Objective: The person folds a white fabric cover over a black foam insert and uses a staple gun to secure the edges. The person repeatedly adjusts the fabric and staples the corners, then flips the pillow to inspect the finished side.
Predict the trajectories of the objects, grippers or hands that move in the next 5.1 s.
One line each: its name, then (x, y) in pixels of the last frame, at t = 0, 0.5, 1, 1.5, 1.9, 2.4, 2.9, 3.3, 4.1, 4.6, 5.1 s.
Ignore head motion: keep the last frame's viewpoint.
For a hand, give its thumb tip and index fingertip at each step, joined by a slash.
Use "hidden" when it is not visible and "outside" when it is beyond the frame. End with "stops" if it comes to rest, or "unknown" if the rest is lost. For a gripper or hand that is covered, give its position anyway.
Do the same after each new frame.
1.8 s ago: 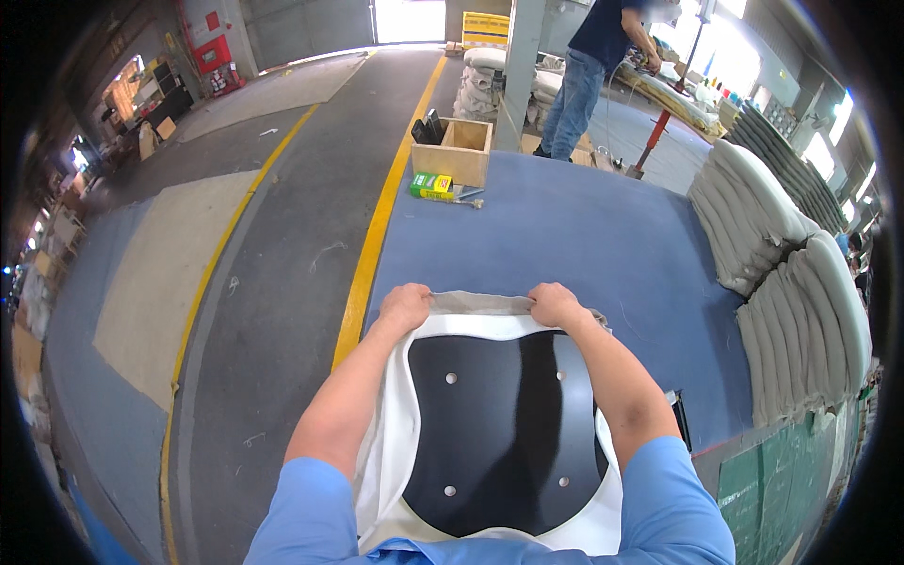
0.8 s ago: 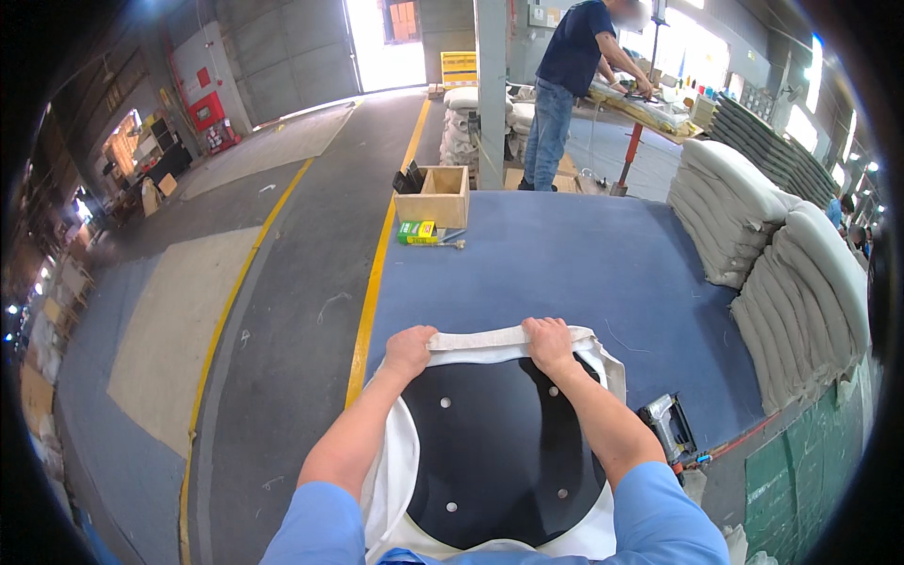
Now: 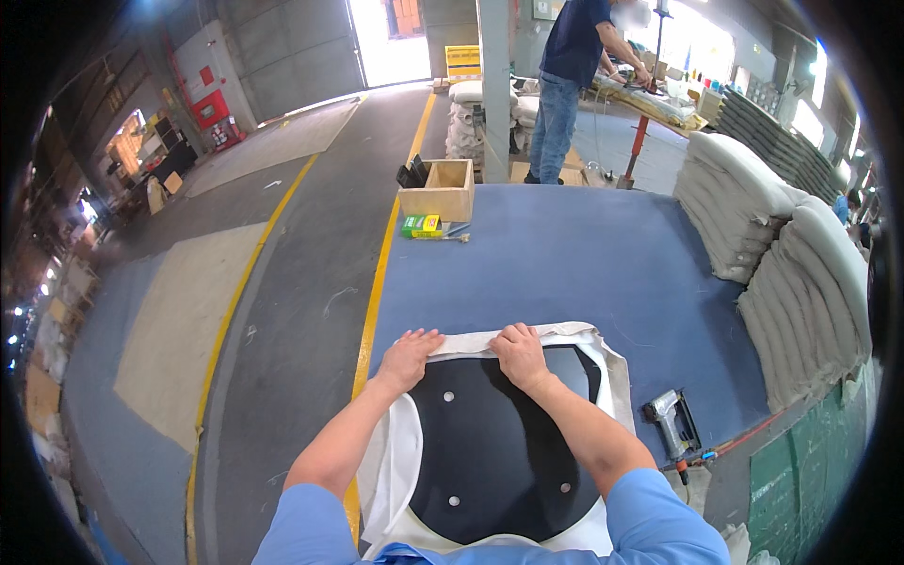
seat cushion with white fabric cover and black base: (503, 441) (508, 440) (504, 449) (503, 444) (511, 443) (501, 442) (506, 445) (510, 444) (499, 432) (486, 391) (560, 478)
pneumatic staple gun: (671, 422) (671, 422) (671, 422) (666, 404) (606, 368) (515, 364) (532, 368) (672, 398) (663, 417) stops
left hand: (421, 352)/(441, 335) (498, 335)/(494, 335) (497, 350)/(498, 338) (498, 351)/(496, 331) (504, 357)/(505, 332) (499, 363)/(507, 336) (498, 361)/(502, 334) (410, 379)/(409, 366) (375, 389)/(362, 369) (370, 465)/(317, 429) outside/(453, 528)
right hand: (496, 346)/(491, 344) (497, 362)/(496, 363) (620, 385)/(629, 374) (664, 416)/(680, 394) (592, 359)/(593, 356) (499, 348)/(504, 349) (508, 362)/(518, 343) (663, 405)/(675, 366) (613, 383)/(618, 375) (631, 335)/(642, 304) (721, 377)/(709, 334)

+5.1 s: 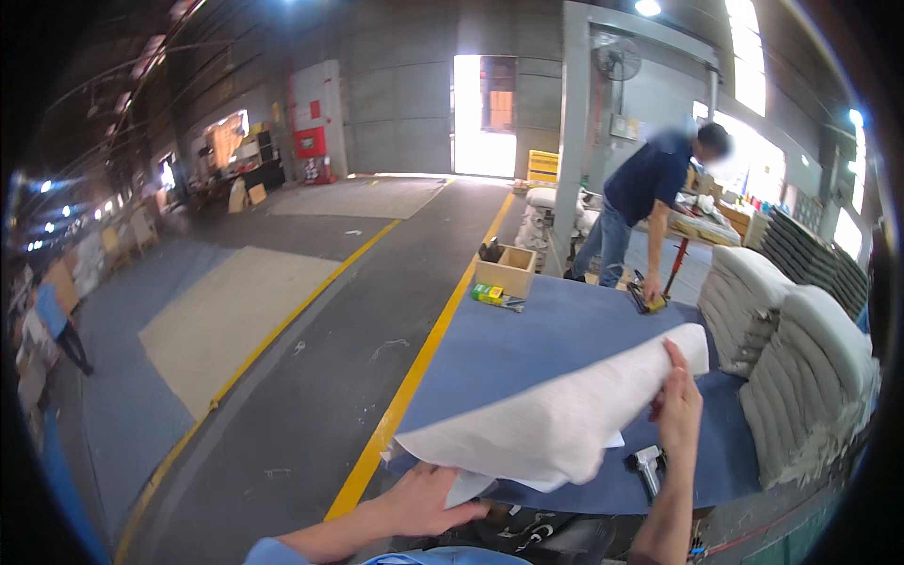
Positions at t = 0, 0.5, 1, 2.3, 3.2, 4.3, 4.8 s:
seat cushion with white fabric cover and black base: (558, 421) (590, 491) (585, 471) (468, 423) (464, 428) (466, 435) (464, 437)
left hand: (471, 510)/(471, 460) (487, 430)/(478, 423) (509, 443)/(492, 438) (419, 443)/(404, 441) (395, 434)/(397, 439) (387, 423)/(397, 428) (381, 428)/(381, 442)
right hand: (674, 367)/(667, 345) (737, 425)/(713, 411) (679, 468)/(700, 439) (466, 507)/(437, 475) (563, 406)/(576, 411) (437, 512)/(411, 489) (469, 491)/(457, 461)

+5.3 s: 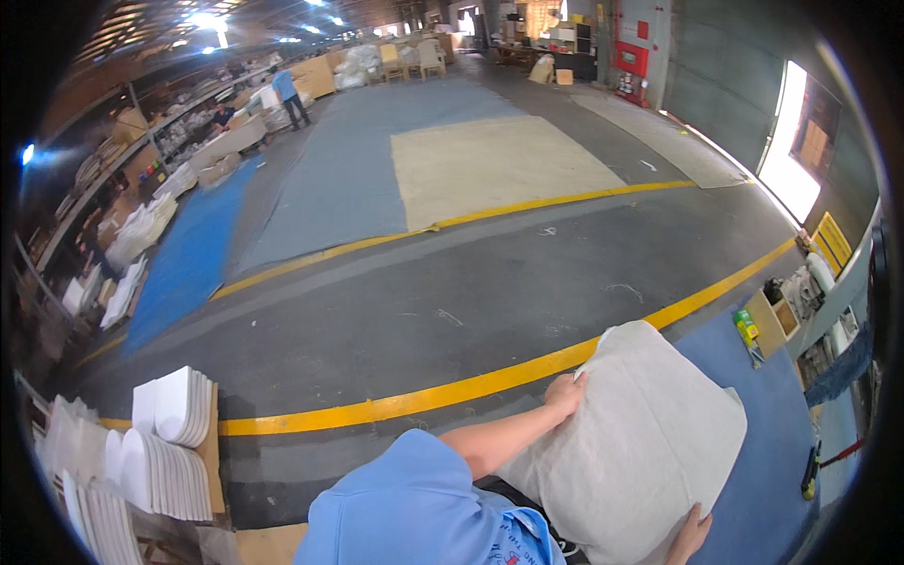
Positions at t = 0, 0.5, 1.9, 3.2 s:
seat cushion with white fabric cover and black base: (636, 441) (631, 442) (639, 465) (633, 457)
left hand: (582, 369)/(575, 379) (580, 372)/(574, 376) (582, 367)/(582, 369) (552, 359)/(543, 362)
right hand: (695, 500)/(707, 503) (535, 496)/(562, 447) (537, 465)/(555, 437) (646, 454)/(672, 433)

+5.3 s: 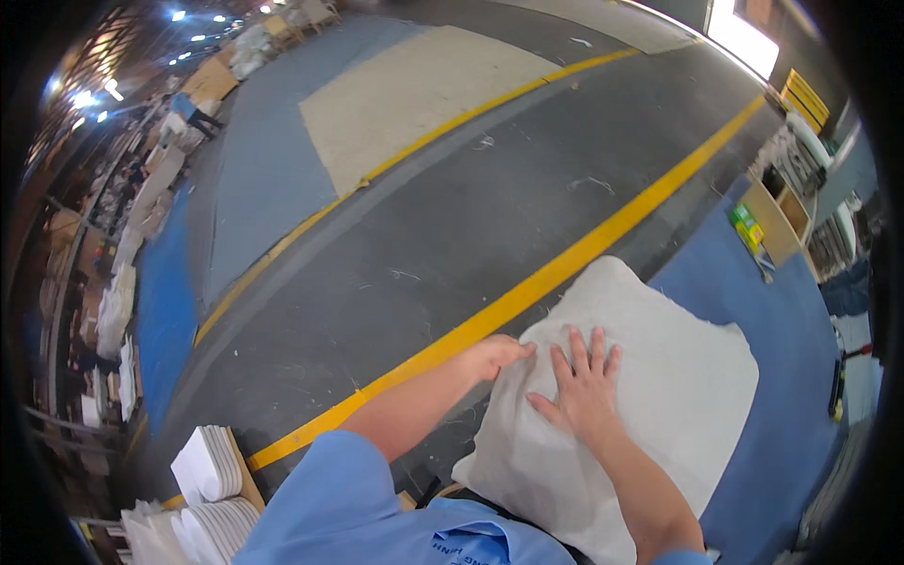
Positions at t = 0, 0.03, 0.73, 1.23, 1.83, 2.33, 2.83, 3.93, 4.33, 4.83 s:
seat cushion with white fabric cover and black base: (621, 410) (623, 411) (626, 397) (618, 389) (616, 383) (618, 400) (626, 413) (626, 420) (625, 418) (627, 412)
left hand: (542, 342)/(536, 356) (544, 340)/(536, 354) (546, 335)/(541, 349) (554, 339)/(556, 355) (558, 343)/(566, 360) (556, 333)/(558, 345) (548, 339)/(551, 352) (540, 337)/(542, 343) (544, 341)/(550, 352) (544, 338)/(548, 350)
right hand: (537, 397)/(562, 347) (538, 396)/(563, 346) (627, 418)/(651, 372) (608, 484)/(648, 429) (530, 447)/(559, 392) (524, 433)/(547, 385) (677, 463)/(718, 433) (634, 393)/(656, 356) (574, 472)/(622, 425) (514, 410)/(534, 368)

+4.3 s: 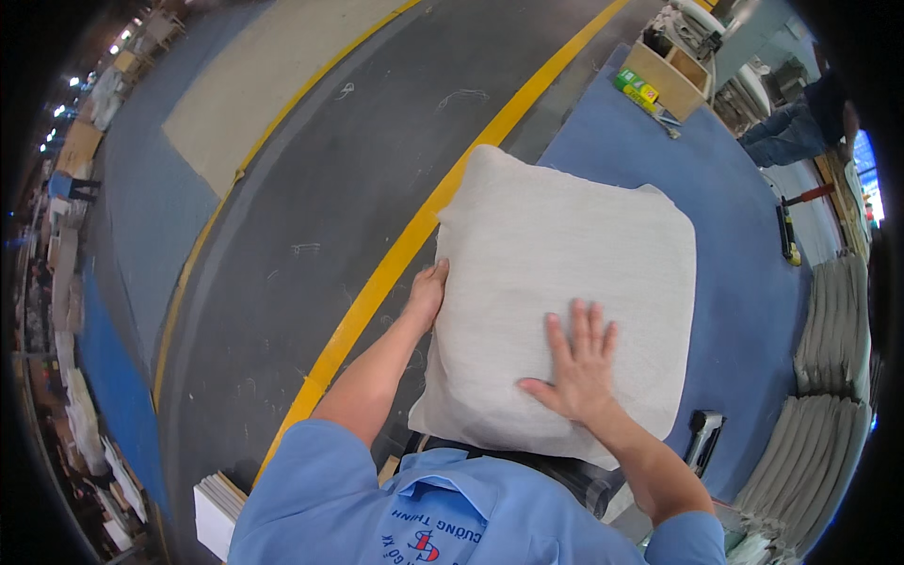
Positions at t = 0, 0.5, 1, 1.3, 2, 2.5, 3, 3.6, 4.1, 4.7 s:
seat cushion with white fabric cover and black base: (561, 308) (561, 301) (557, 291) (547, 298) (544, 295) (624, 269) (651, 349) (601, 326) (604, 314) (600, 310)
left hand: (447, 258)/(458, 267) (445, 255)/(456, 266) (458, 250)/(471, 264) (447, 243)/(461, 255) (454, 231)/(469, 240) (744, 136)/(715, 166) (680, 472)/(687, 458) (607, 445)/(609, 429) (618, 440)/(609, 426) (585, 434)/(585, 410)
right hand: (528, 381)/(559, 316) (437, 339)/(441, 288) (689, 305)/(692, 312) (665, 321)/(674, 330) (672, 334)/(665, 343) (723, 341)/(693, 310) (673, 344)/(632, 314) (618, 451)/(645, 433) (600, 425)/(620, 407) (595, 414)/(614, 406)

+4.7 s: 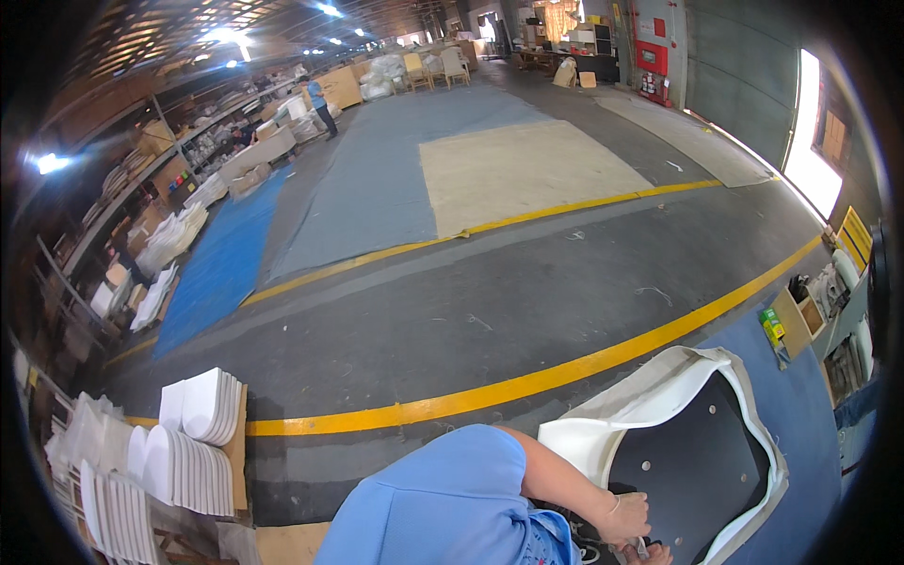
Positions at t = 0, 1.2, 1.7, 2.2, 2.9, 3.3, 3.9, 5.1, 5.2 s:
seat cushion with white fabric cover and black base: (684, 458) (694, 478) (689, 475) (691, 475) (688, 477) (688, 480) (695, 472) (676, 454) (702, 469)
left hand: (620, 550)/(630, 532) (622, 536)/(623, 527) (623, 537)/(622, 526) (627, 540)/(624, 526) (628, 541)/(621, 528) (624, 545)/(626, 528) (625, 530)/(635, 518) (642, 385)/(635, 374) (645, 388)/(639, 382)
right hand: (632, 544)/(647, 548) outside unknown

